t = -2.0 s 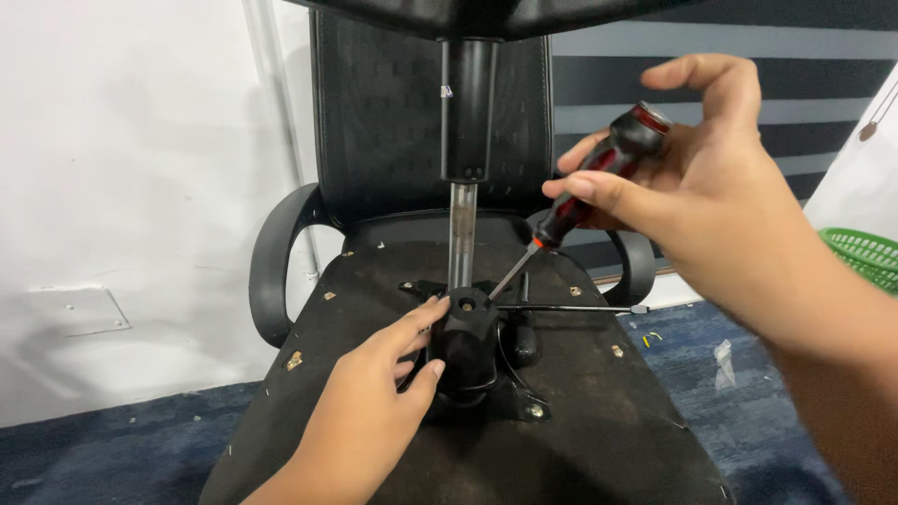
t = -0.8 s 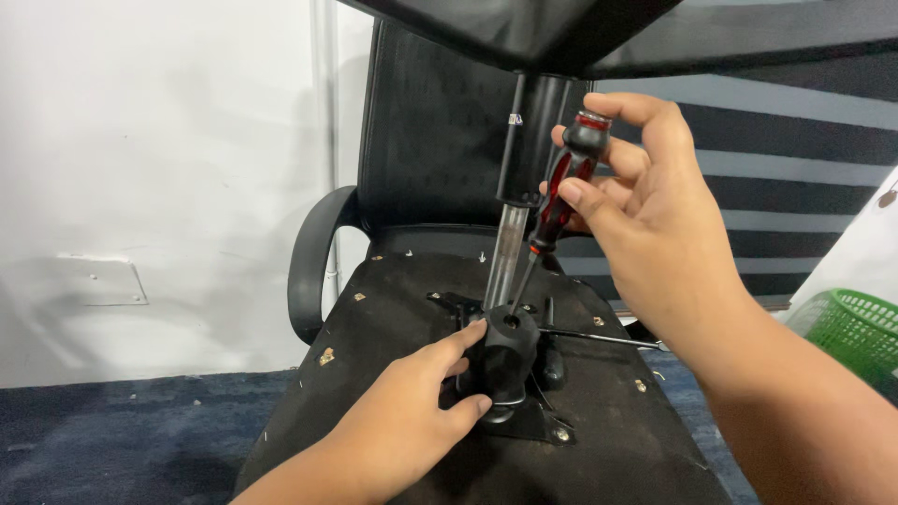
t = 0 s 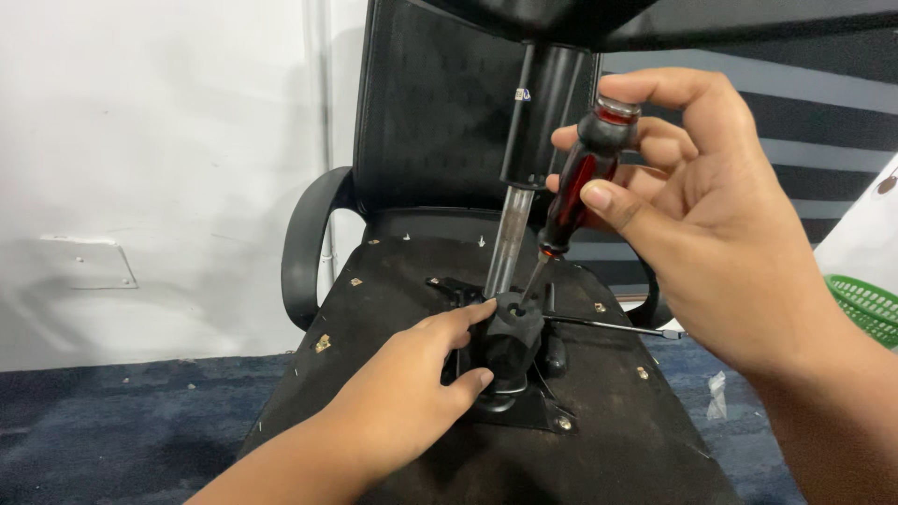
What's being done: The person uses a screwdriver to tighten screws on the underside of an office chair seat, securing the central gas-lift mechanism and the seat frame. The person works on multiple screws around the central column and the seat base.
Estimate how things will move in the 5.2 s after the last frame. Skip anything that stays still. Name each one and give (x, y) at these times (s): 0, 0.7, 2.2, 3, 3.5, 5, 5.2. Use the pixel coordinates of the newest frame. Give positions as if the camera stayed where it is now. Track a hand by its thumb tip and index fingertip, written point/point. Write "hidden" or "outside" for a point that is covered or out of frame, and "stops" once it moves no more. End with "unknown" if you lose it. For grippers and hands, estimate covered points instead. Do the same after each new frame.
red and black screwdriver: (570, 206) (575, 205) (620, 214) (632, 242) (619, 225) (630, 232) (635, 234)
left hand: (485, 381)/(489, 300) (492, 366)/(491, 300) (519, 322)/(517, 305) stops
right hand: (599, 187)/(608, 90) (593, 140)/(612, 106) (682, 171)/(679, 124) (712, 183)/(712, 172) (684, 184)/(680, 135) (683, 178)/(719, 142) (684, 182)/(726, 163)

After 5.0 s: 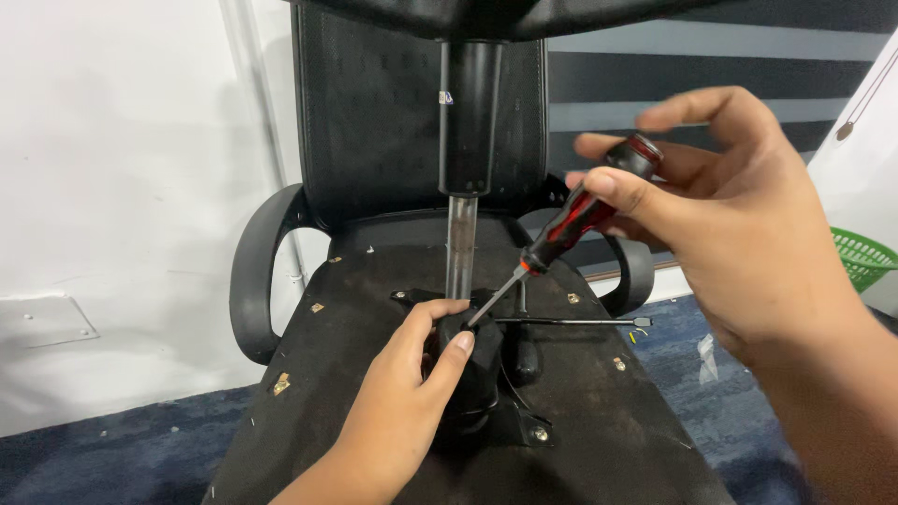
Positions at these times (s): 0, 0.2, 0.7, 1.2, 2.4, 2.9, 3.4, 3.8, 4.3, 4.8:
red and black screwdriver: (565, 229) (572, 230) (555, 221) (548, 218) (541, 215) (551, 222) (546, 218) (543, 217) (551, 223) (547, 223)
left hand: (472, 336)/(468, 310) (472, 336)/(470, 306) (468, 343)/(467, 302) (487, 303)/(480, 261) (485, 333)/(460, 304) (496, 342)/(471, 314) (496, 343)/(469, 311) stops
right hand: (610, 166)/(644, 123) (612, 170)/(654, 144) (611, 165)/(625, 133) (596, 160)/(610, 118) (603, 157)/(603, 116) (589, 167)/(618, 136) (581, 168)/(611, 124) (587, 163)/(611, 123) (597, 152)/(596, 90) (606, 172)/(579, 111)

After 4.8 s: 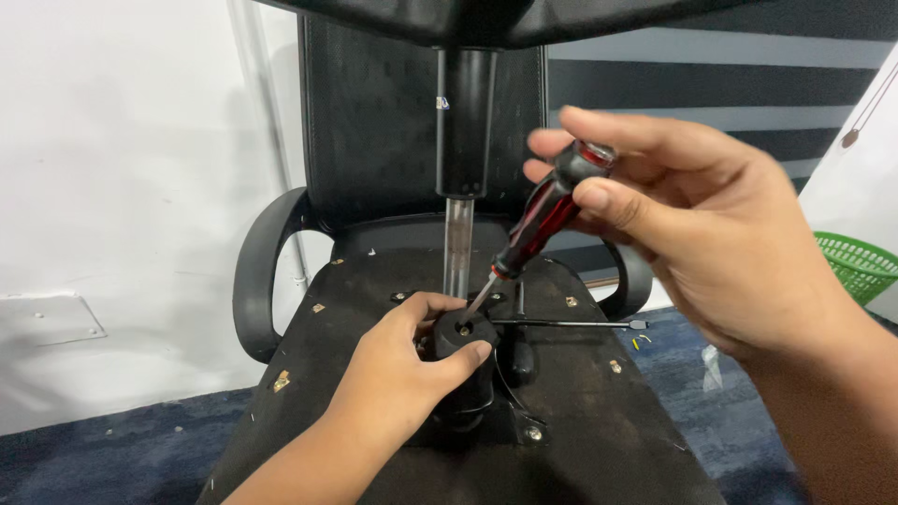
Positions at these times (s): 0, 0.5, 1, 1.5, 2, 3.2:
red and black screwdriver: (536, 230) (544, 224) (448, 352) (452, 401) (468, 339) (455, 338)
left hand: (489, 348)/(466, 313) (490, 353)/(469, 317) (476, 374)/(462, 315) (467, 412)/(422, 302) (430, 442)/(399, 376) (399, 461)/(399, 447)
right hand: (591, 181)/(566, 123) (600, 168)/(599, 110) (469, 320)/(465, 311) (441, 459)/(422, 402) (476, 320)/(467, 277) (491, 340)/(470, 286)

